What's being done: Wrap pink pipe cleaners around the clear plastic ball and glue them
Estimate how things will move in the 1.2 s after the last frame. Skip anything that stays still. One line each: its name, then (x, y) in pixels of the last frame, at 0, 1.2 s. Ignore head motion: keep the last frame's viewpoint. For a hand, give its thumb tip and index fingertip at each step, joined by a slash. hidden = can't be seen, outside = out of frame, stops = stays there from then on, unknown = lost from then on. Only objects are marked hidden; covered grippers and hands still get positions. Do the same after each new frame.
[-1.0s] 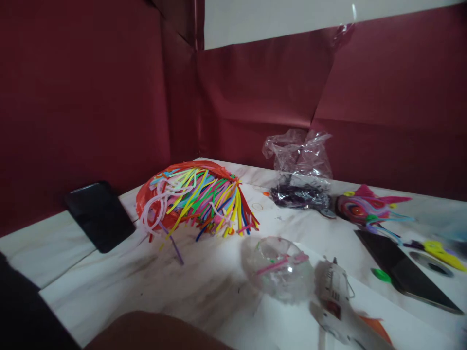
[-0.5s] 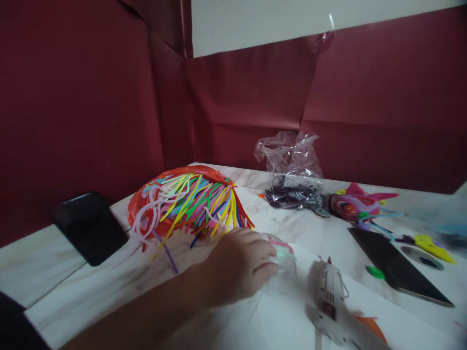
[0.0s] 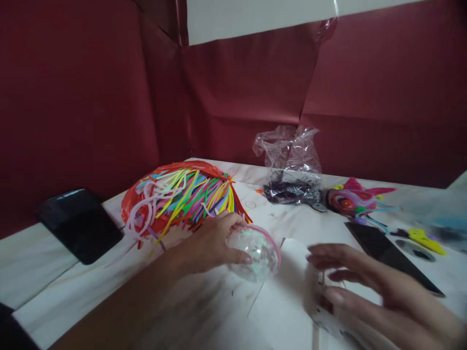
clear plastic ball: (252, 254) (279, 283)
pink pipe cleaner: (269, 236) (289, 279)
left hand: (254, 262)/(247, 231) (273, 272)/(263, 252)

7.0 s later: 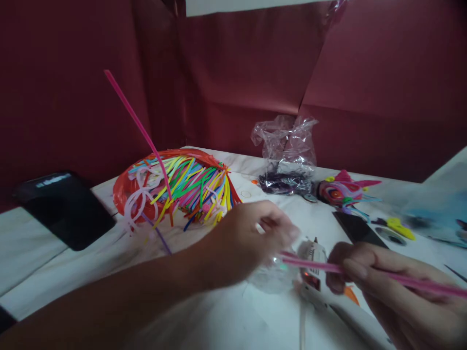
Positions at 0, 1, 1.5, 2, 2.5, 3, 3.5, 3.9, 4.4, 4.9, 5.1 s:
clear plastic ball: (273, 266) (267, 260) (268, 260) (269, 259) (269, 258) stops
pink pipe cleaner: hidden (345, 263) (350, 268) (348, 271) (351, 275) (357, 271) (358, 269) (358, 268) (357, 267) (359, 267) (362, 270)
left hand: (297, 234)/(289, 240) (273, 235)/(264, 231) (278, 252)/(263, 233) (276, 256)/(264, 232) (270, 254)/(263, 231) (266, 249)/(260, 228) (274, 247)/(263, 229) (276, 247)/(262, 230) (272, 245)/(262, 229) (275, 239)/(262, 229) (279, 248)/(260, 228)

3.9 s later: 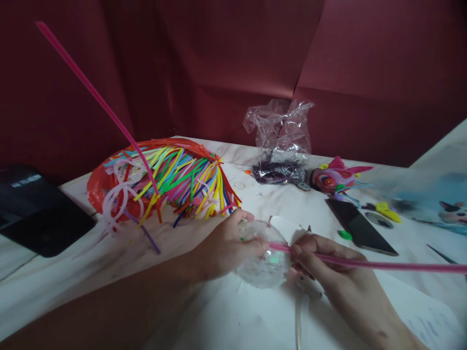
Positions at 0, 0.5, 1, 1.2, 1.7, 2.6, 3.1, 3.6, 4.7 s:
clear plastic ball: (262, 255) (262, 255) (262, 255) (260, 255) (260, 257) (259, 257) (258, 264) stops
pink pipe cleaner: (365, 264) (363, 264) (365, 263) (369, 268) (372, 269) (382, 276) (380, 265) (373, 252) (389, 229)
left hand: (272, 244)/(257, 224) (268, 242)/(257, 223) (272, 236)/(256, 223) (276, 245)/(254, 223) (269, 246)/(254, 225) (273, 252)/(252, 221) (267, 276)/(252, 227) (264, 279)/(254, 235) (279, 273)/(251, 239)
right hand: (290, 241)/(300, 271) (292, 242)/(301, 270) (290, 243)/(299, 270) (287, 244)/(296, 271) (286, 246)/(297, 273) (285, 245)/(289, 266) (286, 255)/(294, 276) (281, 253)/(288, 272) (278, 257)/(284, 270)

